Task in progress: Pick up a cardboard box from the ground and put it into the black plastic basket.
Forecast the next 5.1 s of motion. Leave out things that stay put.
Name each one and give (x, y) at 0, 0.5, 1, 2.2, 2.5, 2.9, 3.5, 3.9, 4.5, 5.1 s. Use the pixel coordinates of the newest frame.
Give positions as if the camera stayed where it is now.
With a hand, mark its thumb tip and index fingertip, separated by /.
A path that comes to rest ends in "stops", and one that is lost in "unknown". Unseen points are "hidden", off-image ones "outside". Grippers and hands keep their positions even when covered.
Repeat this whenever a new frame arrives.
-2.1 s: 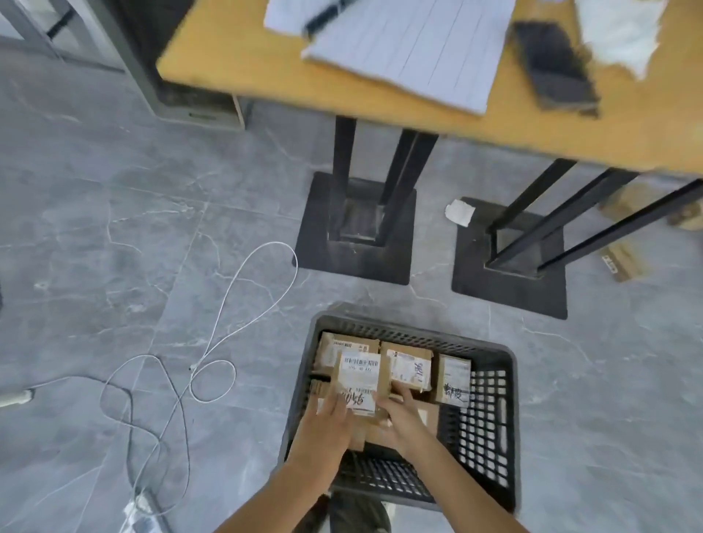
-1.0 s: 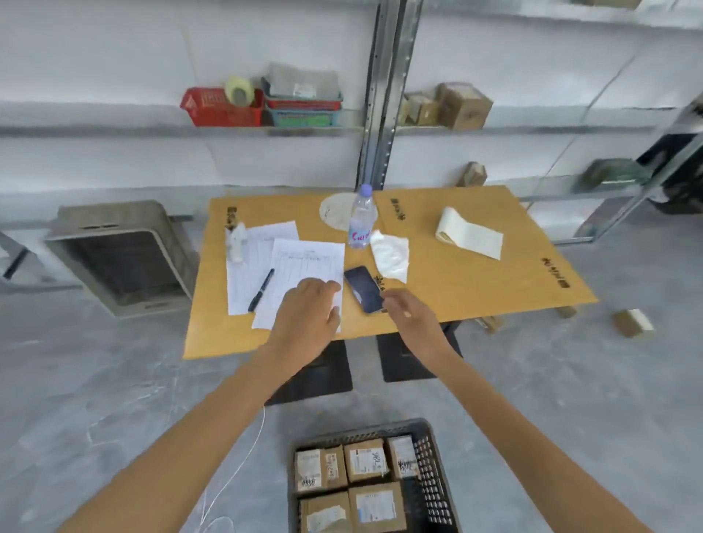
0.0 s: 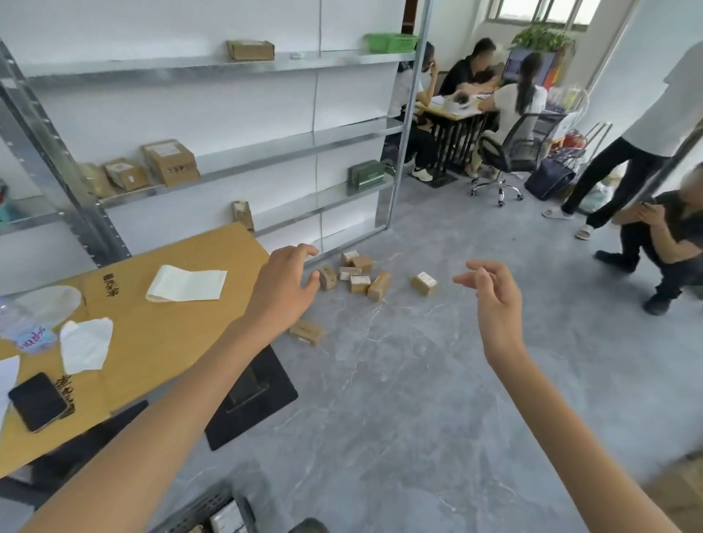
cardboard box with large white shipping label: (424, 284) (424, 284) (424, 284) (424, 284) (424, 284) (423, 283) (435, 161) (437, 103) (406, 128) (401, 162)
left hand: (316, 268)/(316, 248) (360, 212)/(356, 199) (411, 193)/(408, 187) (426, 213)/(429, 211) (420, 254)/(422, 256) (423, 279)/(425, 278) (431, 158)/(429, 152) (436, 101)/(432, 93) (408, 121)/(398, 122) (411, 152)/(397, 161)
right hand: (479, 272)/(466, 267) (479, 214)/(470, 212) (474, 187)/(468, 186) (463, 209)/(460, 214) (446, 249)/(445, 252) (431, 276)/(431, 278) (450, 157)/(448, 155) (457, 98)/(452, 94) (433, 118)/(426, 112) (432, 151)/(424, 144)

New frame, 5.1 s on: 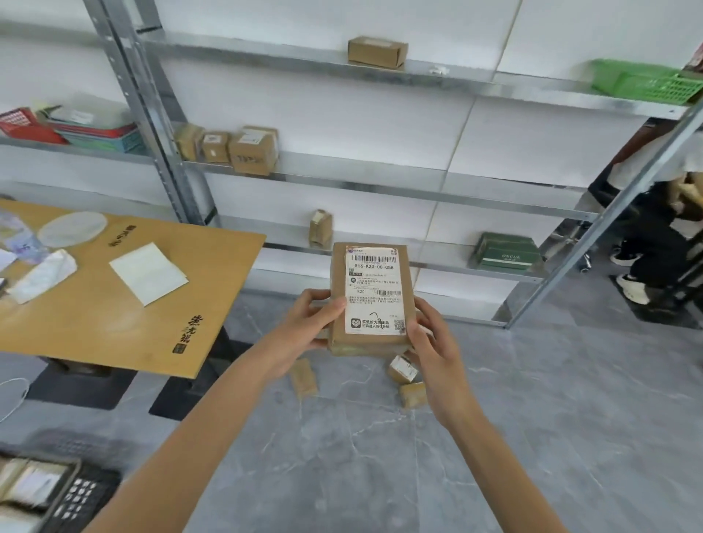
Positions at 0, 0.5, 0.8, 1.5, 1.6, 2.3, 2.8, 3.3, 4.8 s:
cardboard box with large white shipping label: (371, 297) (40, 381) outside outside outside outside outside outside outside
left hand: (345, 299)/(338, 296) (29, 376)/(43, 378) outside outside outside outside outside outside outside
right hand: (406, 322)/(406, 297) (95, 401)/(130, 353) outside outside outside outside outside outside outside

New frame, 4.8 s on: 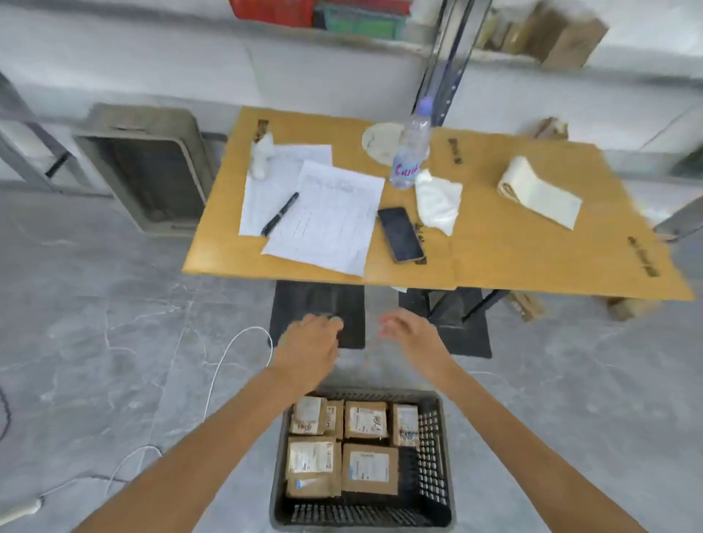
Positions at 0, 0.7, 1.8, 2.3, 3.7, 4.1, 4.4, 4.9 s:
long taped cardboard box with white label: (526, 304) (526, 304) (526, 304) (526, 304) (621, 227) outside outside outside
left hand: (334, 332)/(341, 323) outside outside outside (615, 218)/(614, 217) outside outside outside
right hand: (387, 323)/(377, 324) outside outside outside (660, 230)/(652, 228) outside outside outside

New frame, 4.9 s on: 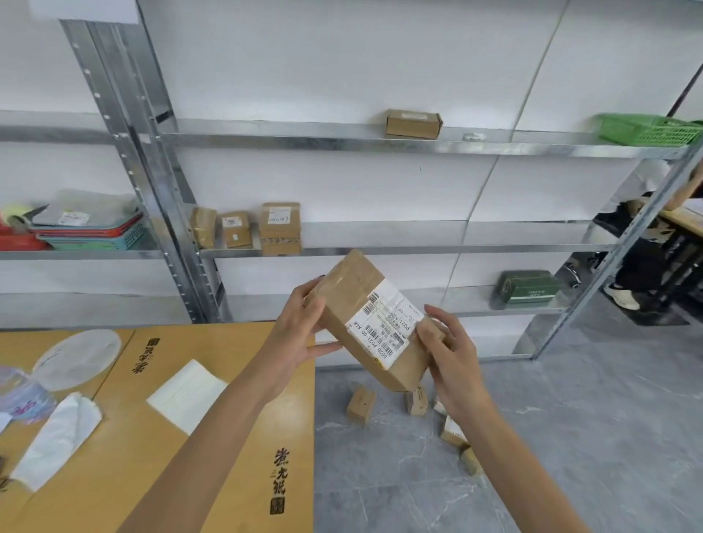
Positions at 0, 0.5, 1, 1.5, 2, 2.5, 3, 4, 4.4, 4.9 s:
long taped cardboard box with white label: (373, 320) (348, 385) outside outside outside outside outside outside outside outside
left hand: (332, 298)/(330, 284) (296, 438)/(250, 369) outside outside outside outside outside outside outside outside
right hand: (418, 324)/(420, 309) (404, 412)/(396, 402) outside/(339, 466) outside outside outside outside outside outside outside

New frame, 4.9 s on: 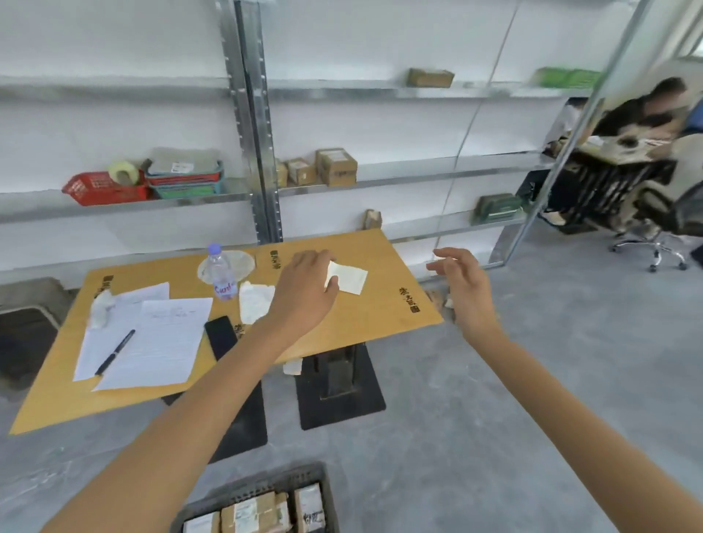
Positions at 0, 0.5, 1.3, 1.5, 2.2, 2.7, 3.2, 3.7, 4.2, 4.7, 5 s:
cardboard box with purple stripe and black logo: (432, 300) (432, 300) (432, 300) (432, 300) (432, 300) (432, 300) (432, 299) (464, 234) (505, 133) (508, 131) (509, 143)
left hand: (333, 274)/(335, 253) (536, 263)/(531, 250) (505, 213)/(501, 208) (506, 210)/(503, 207) (469, 217)/(467, 218) (441, 248)/(444, 252) (434, 300)/(430, 300) (461, 236)/(461, 234) (506, 125)/(491, 132) (510, 125)/(494, 130) (502, 121)/(505, 129)
right hand: (449, 260)/(434, 253) (659, 274)/(637, 267) (589, 228)/(578, 228) (584, 221)/(573, 223) (528, 221)/(521, 224) (480, 252)/(478, 252) (440, 297)/(436, 297) (474, 230)/(472, 227) (525, 128)/(521, 122) (533, 117)/(525, 119) (532, 134)/(531, 123)

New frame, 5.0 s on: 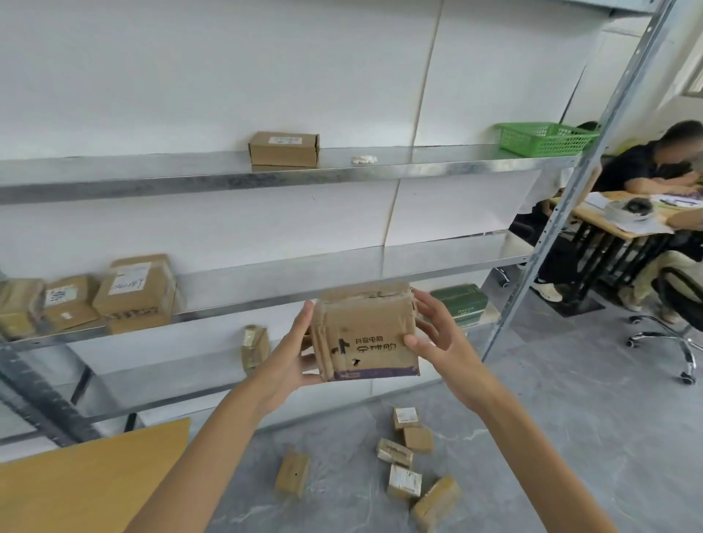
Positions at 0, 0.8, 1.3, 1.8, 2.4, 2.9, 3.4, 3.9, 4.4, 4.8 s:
cardboard box with purple stripe and black logo: (366, 333) (400, 459) outside hidden hidden hidden hidden hidden outside outside
left hand: (316, 304)/(344, 310) (335, 424)/(338, 423) outside unknown
right hand: (399, 337)/(409, 293) (446, 418)/(423, 383) outside unknown

